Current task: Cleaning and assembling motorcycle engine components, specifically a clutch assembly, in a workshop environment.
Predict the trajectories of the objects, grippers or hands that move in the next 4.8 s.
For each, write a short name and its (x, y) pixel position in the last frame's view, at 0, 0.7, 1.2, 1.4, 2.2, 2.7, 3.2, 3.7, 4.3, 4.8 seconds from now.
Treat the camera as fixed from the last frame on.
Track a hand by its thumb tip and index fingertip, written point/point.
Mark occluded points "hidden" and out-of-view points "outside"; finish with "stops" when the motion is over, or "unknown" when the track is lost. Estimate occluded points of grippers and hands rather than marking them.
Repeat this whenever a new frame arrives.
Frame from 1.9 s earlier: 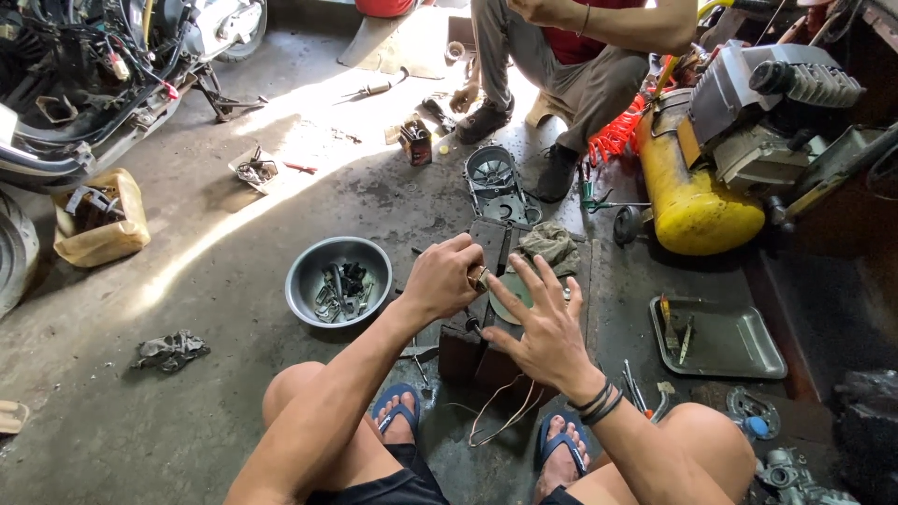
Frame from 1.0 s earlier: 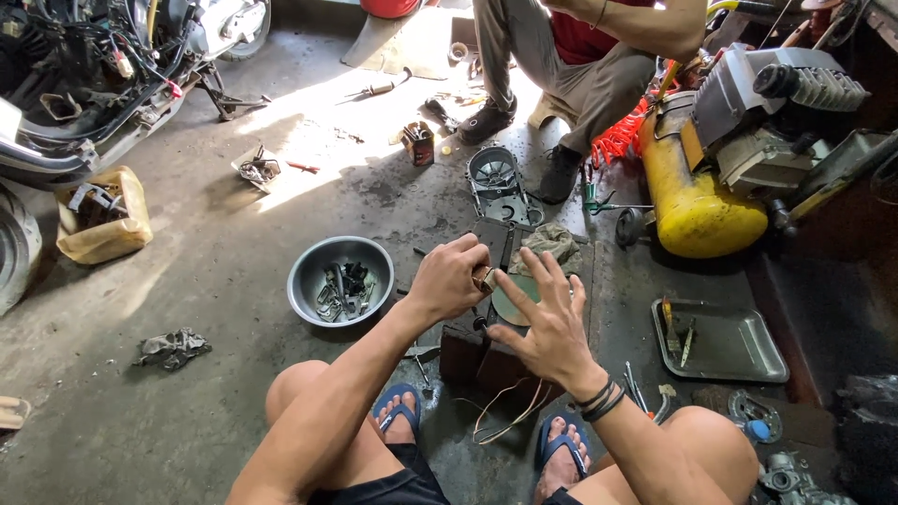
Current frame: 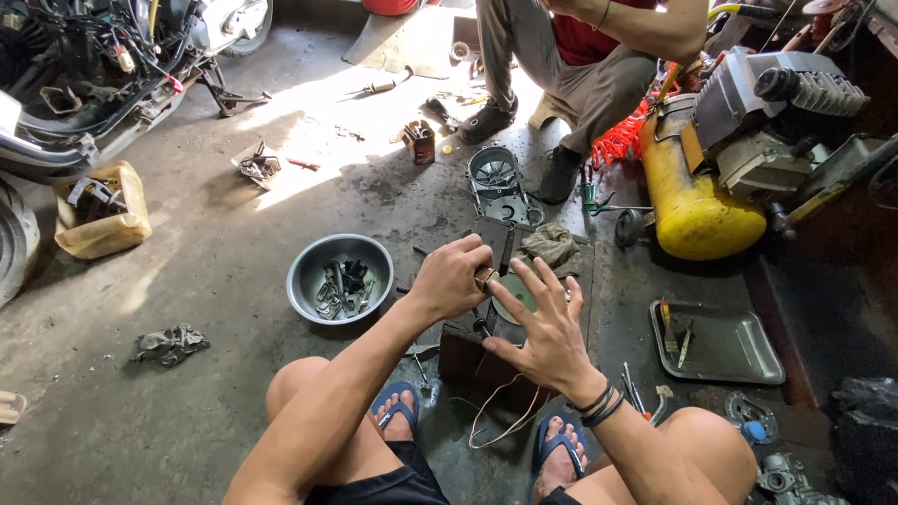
left hand: (490, 281)/(483, 272) (490, 285)/(491, 265) (499, 298)/(497, 256) (504, 295)/(505, 256) (503, 282)/(513, 263) (504, 285)/(509, 265) (501, 282)/(509, 262) (504, 285)/(512, 266) (497, 283)/(505, 263) (498, 273)/(509, 262)
right hand: (483, 346)/(490, 285) (496, 322)/(516, 262) (515, 315)/(527, 264) (520, 314)/(531, 266) (502, 332)/(513, 278) (502, 331)/(513, 276) (501, 334)/(509, 274) (503, 334)/(509, 279) stops

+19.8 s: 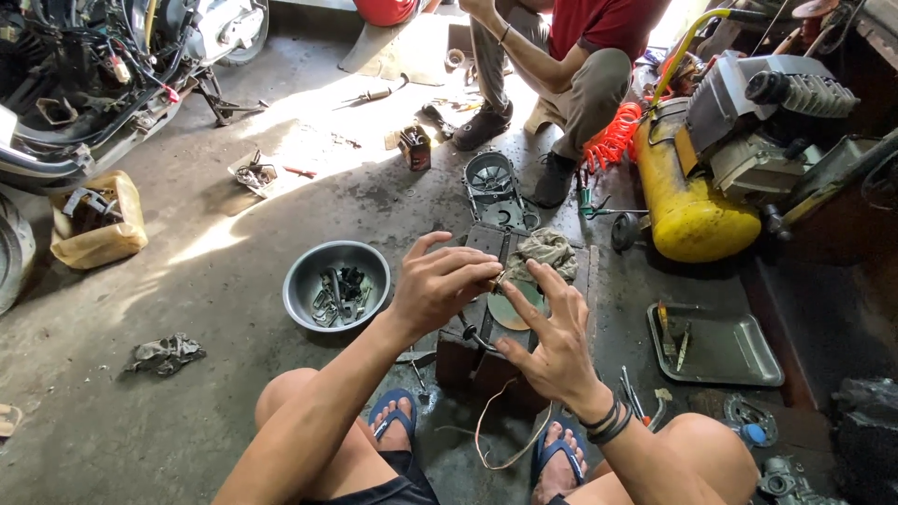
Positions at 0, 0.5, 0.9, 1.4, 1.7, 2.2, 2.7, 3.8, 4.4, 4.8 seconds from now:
small copper coil with wire leads: (495, 282) (492, 278) (497, 281) (494, 278) (498, 281) (503, 287) (501, 282) (477, 279) (496, 259) (494, 256)
left hand: (496, 279)/(501, 270) (489, 274)/(496, 265) (493, 276)/(498, 267) (493, 278)/(493, 271) (496, 279)/(496, 274) (503, 287)/(504, 282) (499, 280)/(501, 275) (470, 276)/(476, 264) (496, 267)/(485, 255) (493, 258)/(483, 255)
right hand: (494, 343)/(502, 287) (493, 342)/(503, 287) (496, 343)/(504, 284) (494, 345)/(505, 285) (498, 342)/(507, 283) (500, 340)/(510, 281) (500, 345)/(510, 281) (521, 294)/(532, 225) (506, 294)/(521, 234) (494, 289)/(505, 244)

